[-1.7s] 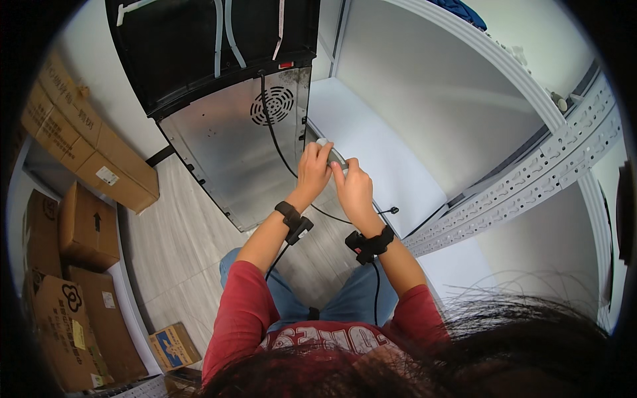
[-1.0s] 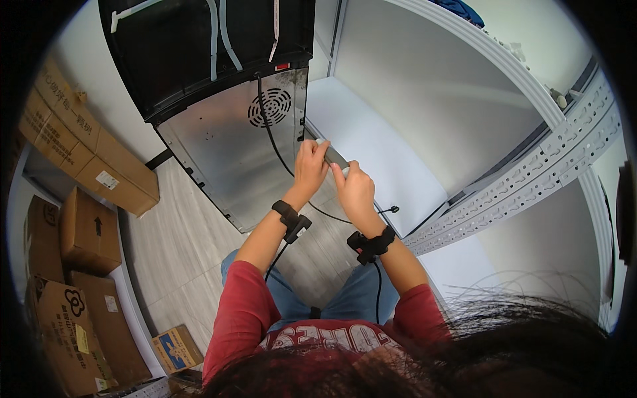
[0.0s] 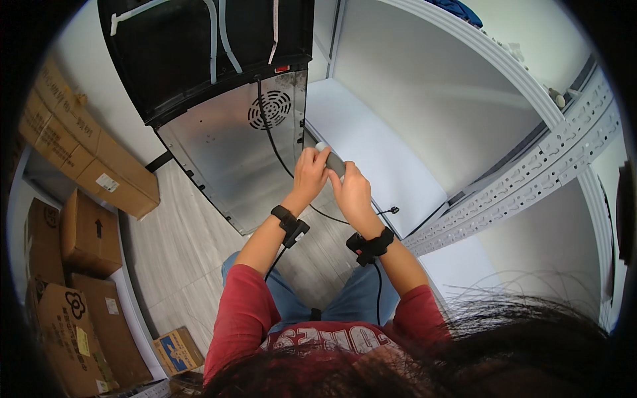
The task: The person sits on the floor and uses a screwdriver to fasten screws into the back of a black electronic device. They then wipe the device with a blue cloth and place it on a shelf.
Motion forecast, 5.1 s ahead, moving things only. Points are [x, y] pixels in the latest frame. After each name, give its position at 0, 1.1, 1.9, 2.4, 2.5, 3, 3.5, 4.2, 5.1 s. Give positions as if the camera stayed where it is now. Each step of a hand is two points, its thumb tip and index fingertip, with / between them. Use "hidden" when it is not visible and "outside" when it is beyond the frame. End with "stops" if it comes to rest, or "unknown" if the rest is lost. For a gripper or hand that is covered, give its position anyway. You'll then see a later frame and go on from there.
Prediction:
grey-handled screwdriver with black shaft: [329, 157] [332, 157] [327, 155] [329, 158] [329, 161] [339, 174] [348, 184] [345, 188] [344, 179]
left hand: [324, 166]/[330, 148] [325, 166]/[329, 150] [324, 163]/[328, 145] [325, 169]/[334, 153] [321, 169]/[324, 153] [314, 180]/[315, 179] [317, 176]/[319, 176] [306, 157]/[312, 155] [305, 151]/[309, 144]
right hand: [331, 177]/[344, 165] [329, 172]/[344, 160] [323, 170]/[339, 159] [330, 177]/[341, 163] [333, 179]/[343, 167] [347, 194]/[357, 182] [357, 204]/[366, 193] [357, 209]/[364, 196] [353, 203]/[362, 186]

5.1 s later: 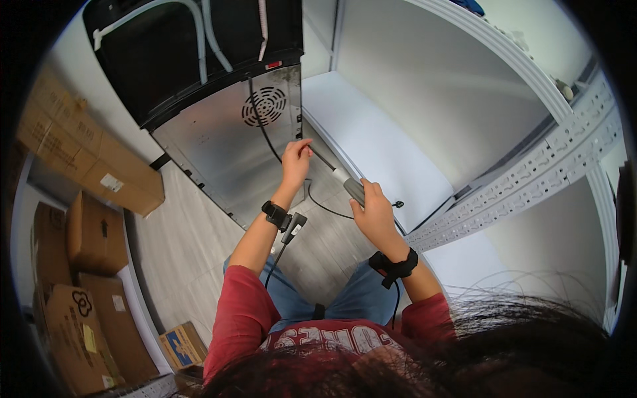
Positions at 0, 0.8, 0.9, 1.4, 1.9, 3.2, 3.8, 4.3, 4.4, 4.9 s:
grey-handled screwdriver with black shaft: [341, 176] [237, 199] [230, 199] [222, 199] [217, 201] [223, 201] [221, 199] [220, 204] [223, 200] [217, 205]
small metal screw: [308, 144] [194, 174] [191, 173] [187, 169] [182, 174] [183, 174] [181, 175] [177, 179] [182, 175] [176, 179]
left hand: [304, 148]/[308, 140] [202, 186]/[192, 177] [200, 185]/[191, 177] [201, 175]/[194, 169] [215, 198]/[214, 185] [224, 201]/[219, 189] stops
right hand: [352, 201]/[360, 182] [255, 223]/[250, 197] [247, 224]/[244, 199] [233, 224]/[233, 201] [220, 223]/[225, 203] [228, 222]/[237, 202] [224, 219]/[234, 198] [217, 222]/[224, 201] [222, 220]/[231, 198] [219, 226]/[220, 203]

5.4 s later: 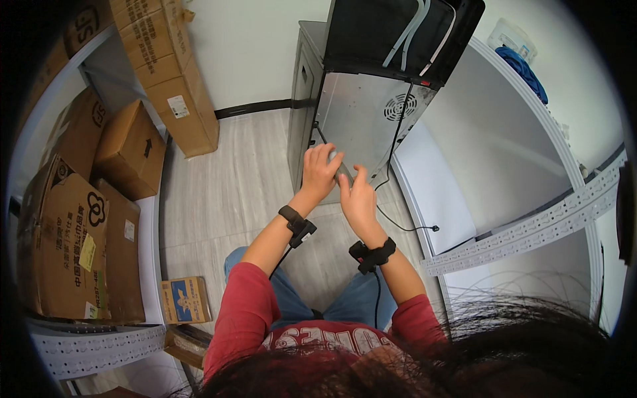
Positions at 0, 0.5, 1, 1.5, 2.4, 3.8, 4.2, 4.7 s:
grey-handled screwdriver with black shaft: [338, 165] [337, 165] [333, 163] [336, 167] [338, 167] [357, 172] [438, 177] [546, 148]
left hand: [336, 167]/[341, 154] [328, 166]/[339, 153] [325, 164]/[337, 150] [330, 163]/[335, 154] [327, 166]/[340, 151] [351, 179]/[364, 173] [420, 150]/[418, 146] [540, 116]/[541, 112]
right hand: [338, 183]/[353, 166] [337, 186]/[351, 167] [334, 186]/[348, 166] [336, 187]/[351, 172] [339, 182]/[350, 183] [354, 191]/[365, 182] [432, 183]/[442, 192] [535, 154]/[539, 159]

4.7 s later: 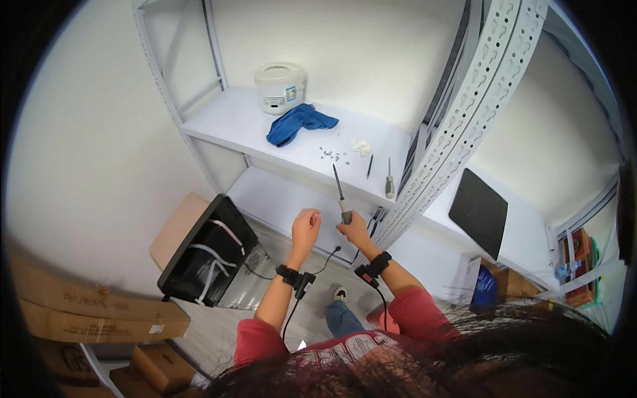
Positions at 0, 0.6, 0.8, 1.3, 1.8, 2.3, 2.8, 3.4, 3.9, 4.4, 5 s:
grey-handled screwdriver with black shaft: [343, 203] [350, 168] [351, 167] [355, 167] [351, 168] [349, 168] [353, 172] [353, 180] [353, 181] [346, 184] [338, 192]
left hand: [317, 217]/[316, 213] [325, 177]/[324, 169] [320, 172]/[319, 165] [327, 173]/[327, 166] [326, 172]/[326, 164] [338, 178]/[338, 171] [343, 177]/[345, 173] [342, 181]/[344, 174] [340, 179]/[341, 176] [323, 165]/[322, 164] [312, 166]/[313, 162]
right hand: [336, 224]/[343, 219] [344, 183]/[348, 178] [345, 182]/[350, 177] [348, 181]/[353, 176] [346, 181]/[351, 176] [346, 181]/[351, 177] [349, 186]/[354, 181] [351, 194]/[354, 189] [350, 196]/[354, 191] [345, 199]/[350, 195] [340, 208]/[346, 202]

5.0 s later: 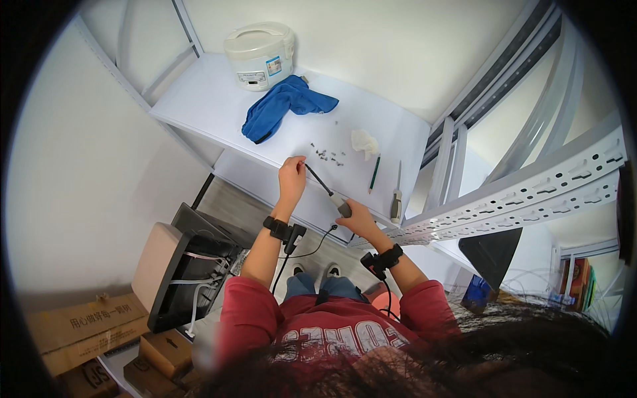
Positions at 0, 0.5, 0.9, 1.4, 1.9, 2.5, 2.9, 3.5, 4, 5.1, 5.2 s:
grey-handled screwdriver with black shaft: [334, 198] [336, 200] [336, 206] [314, 227] [268, 299] [259, 330] [258, 309] [248, 305] [247, 306] [249, 310] [249, 312]
small metal screw: [305, 163] [307, 165] [305, 174] [277, 205] [232, 291] [231, 326] [233, 299] [224, 300] [225, 303] [227, 313] [227, 315]
left hand: [302, 163]/[304, 159] [305, 166]/[309, 162] [303, 176]/[306, 169] [276, 208]/[276, 199] [232, 294]/[227, 286] [235, 329]/[226, 326] [236, 302]/[229, 301] [227, 298]/[221, 297] [243, 304]/[239, 302] [248, 305]/[245, 306] [248, 305]/[245, 306]
right hand: [336, 221]/[343, 209] [337, 222]/[345, 211] [337, 228]/[344, 219] [321, 249]/[327, 237] [277, 316]/[279, 302] [267, 341]/[268, 328] [265, 318]/[264, 308] [254, 313]/[254, 305] [251, 314]/[250, 304] [257, 317]/[254, 312] [256, 320]/[253, 314]

